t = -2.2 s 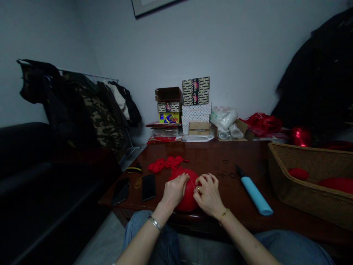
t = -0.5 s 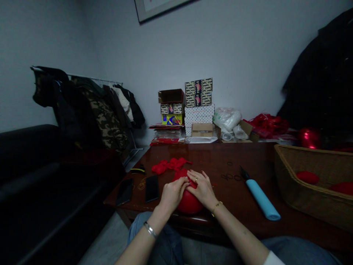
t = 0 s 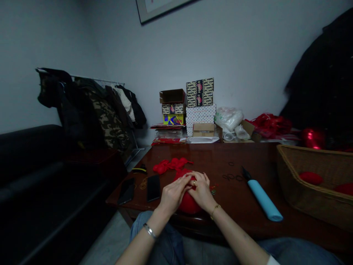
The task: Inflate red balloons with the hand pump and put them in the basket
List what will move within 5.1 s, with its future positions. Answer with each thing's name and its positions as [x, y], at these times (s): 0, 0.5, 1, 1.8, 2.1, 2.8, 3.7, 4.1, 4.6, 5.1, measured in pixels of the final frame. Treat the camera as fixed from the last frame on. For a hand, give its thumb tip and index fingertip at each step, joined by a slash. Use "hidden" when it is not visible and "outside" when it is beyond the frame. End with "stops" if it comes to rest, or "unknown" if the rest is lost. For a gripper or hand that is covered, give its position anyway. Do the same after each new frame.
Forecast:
red balloon: [189, 194] [188, 192] [189, 193] [189, 197] [188, 198] [189, 197] [188, 197] [189, 196] [192, 188] [194, 185]
left hand: [187, 189]/[191, 179] [184, 187]/[186, 185] [189, 191]/[192, 191] [188, 192]/[190, 194] [186, 194]/[189, 195] [187, 190]/[190, 191] [190, 197]/[190, 195] [190, 198]/[188, 197] [190, 187]/[186, 188] [186, 170]/[193, 175]
right hand: [188, 188]/[185, 185] [187, 189]/[183, 191] [187, 194]/[186, 197] [186, 195]/[185, 199] [186, 196]/[187, 202] [190, 194]/[184, 197] [186, 197]/[188, 203] [187, 199]/[186, 203] [194, 186]/[189, 184] [200, 174]/[197, 171]

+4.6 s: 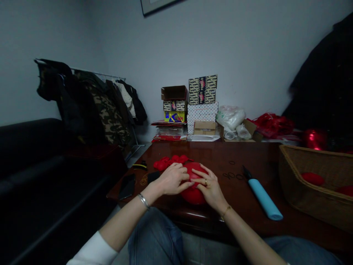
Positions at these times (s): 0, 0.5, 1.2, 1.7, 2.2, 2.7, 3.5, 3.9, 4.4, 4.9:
red balloon: [194, 185] [196, 182] [199, 190] [203, 189] [205, 190] [205, 190] [206, 190] [202, 189] [201, 191] [200, 192]
left hand: [193, 184]/[188, 184] [188, 167]/[195, 172] [202, 183]/[204, 166] [204, 174]/[208, 169] [205, 178]/[211, 179] [203, 179]/[214, 179] [202, 173]/[206, 173] [200, 170]/[201, 168] [198, 171]/[199, 168] [198, 178]/[200, 178]
right hand: [196, 183]/[191, 181] [203, 171]/[199, 168] [200, 174]/[198, 179] [207, 172]/[201, 167] [214, 174]/[204, 168] [211, 175]/[207, 176] [212, 169]/[209, 162] [203, 175]/[204, 166] [199, 177]/[197, 176] [198, 179]/[198, 179]

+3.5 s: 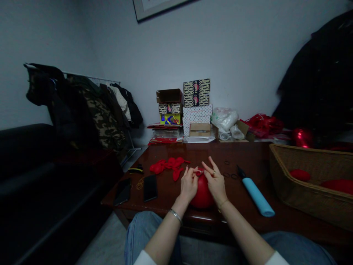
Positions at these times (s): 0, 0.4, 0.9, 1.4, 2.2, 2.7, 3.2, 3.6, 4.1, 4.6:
red balloon: [201, 191] [197, 190] [196, 192] [195, 194] [194, 195] [194, 195] [193, 195] [194, 196] [194, 196] [195, 194]
left hand: [197, 174]/[200, 174] [195, 172]/[196, 170] [193, 173]/[194, 170] [193, 180]/[195, 179] [191, 187]/[193, 186] [190, 183]/[192, 181] [193, 184]/[192, 182] [192, 187]/[196, 184] stops
right hand: [206, 170]/[203, 163] [197, 176]/[199, 167] [194, 178]/[192, 177] [193, 181]/[193, 181] [189, 186]/[192, 188] [190, 185]/[192, 185] [190, 186]/[193, 187] [191, 188]/[193, 189] [192, 190]/[191, 190] [193, 187]/[192, 186]

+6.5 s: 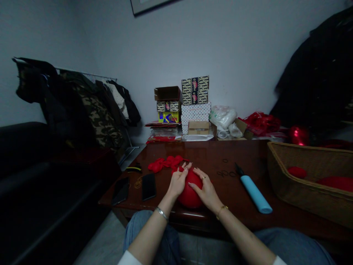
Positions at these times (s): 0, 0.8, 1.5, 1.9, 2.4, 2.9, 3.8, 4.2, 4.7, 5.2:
red balloon: [191, 189] [193, 192] [193, 189] [194, 186] [193, 186] [203, 172] [240, 151] [265, 142] [300, 150] [316, 157]
left hand: [188, 171]/[193, 167] [191, 171]/[197, 165] [195, 178]/[195, 168] [195, 178]/[195, 168] [189, 172]/[194, 169] [201, 165]/[204, 157] [246, 155]/[255, 143] [267, 150]/[286, 135] [305, 155]/[323, 139] [327, 165]/[334, 147]
right hand: [192, 183]/[194, 170] [197, 175]/[195, 176] [194, 202]/[200, 171] [195, 203]/[201, 168] [195, 202]/[201, 170] [205, 188]/[211, 159] unknown

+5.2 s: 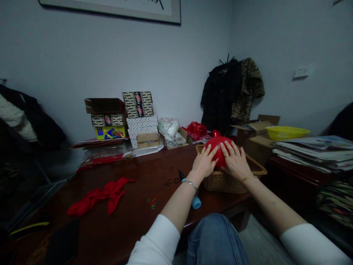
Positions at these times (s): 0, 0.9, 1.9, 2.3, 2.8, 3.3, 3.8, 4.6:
light blue hand pump: [192, 195] [192, 195] [192, 195] [192, 195] [192, 195] [192, 195] [192, 195] [186, 191]
right hand: [221, 163]/[222, 144] [211, 162]/[214, 146] [156, 188]/[155, 173] [148, 191]/[148, 178] [145, 192]/[145, 180] [148, 192]/[149, 180] [170, 192]/[171, 180] [181, 189]/[182, 180]

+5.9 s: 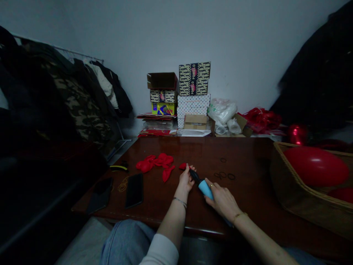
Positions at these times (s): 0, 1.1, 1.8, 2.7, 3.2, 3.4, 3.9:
red balloon: [183, 166] [180, 167] [174, 156] stops
light blue hand pump: [211, 196] [202, 193] [214, 202] [201, 192] [213, 207] [209, 201] [201, 195]
left hand: [188, 165]/[192, 167] [183, 163]/[187, 167] [180, 156]/[183, 161] [183, 156]/[185, 162] [182, 154]/[185, 159] [185, 156]/[188, 161] [183, 158]/[185, 164]
right hand: [208, 195]/[206, 179] [205, 199]/[201, 183] [220, 211]/[214, 193] [204, 200]/[202, 182] [217, 215]/[213, 195] [212, 207]/[209, 189] [205, 203]/[202, 186]

